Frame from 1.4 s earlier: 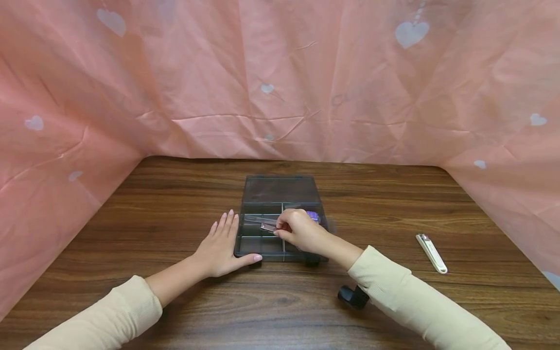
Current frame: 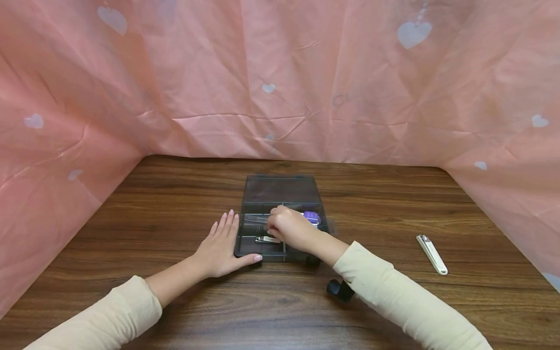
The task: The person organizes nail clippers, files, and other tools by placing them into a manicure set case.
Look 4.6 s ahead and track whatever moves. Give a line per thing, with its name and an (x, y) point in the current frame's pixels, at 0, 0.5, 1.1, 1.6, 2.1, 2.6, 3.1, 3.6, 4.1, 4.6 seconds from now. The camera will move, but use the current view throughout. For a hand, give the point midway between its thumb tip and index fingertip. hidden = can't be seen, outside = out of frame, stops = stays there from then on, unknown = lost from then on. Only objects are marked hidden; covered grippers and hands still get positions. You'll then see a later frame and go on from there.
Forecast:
right hand: (275, 232) (301, 233) (329, 240) (352, 240) (370, 243) (393, 240) (424, 244) (439, 254) (439, 258) (434, 258)

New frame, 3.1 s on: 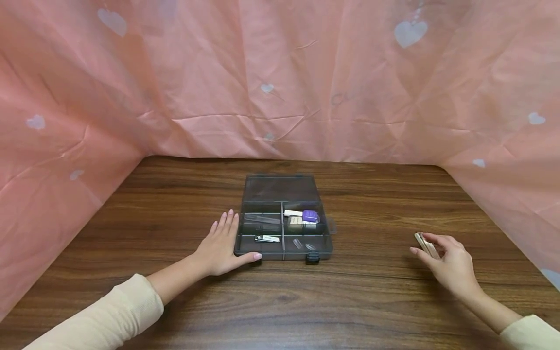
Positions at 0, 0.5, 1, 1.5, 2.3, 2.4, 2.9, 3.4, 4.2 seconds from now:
large silver nail clipper: (431, 251) (431, 252) (430, 251) (424, 249) (396, 238) (392, 238) (378, 231) (355, 229) (322, 223)
right hand: (422, 242) (438, 252) (438, 255) (433, 256) (407, 244) (403, 242) (387, 235) (364, 230) (330, 226)

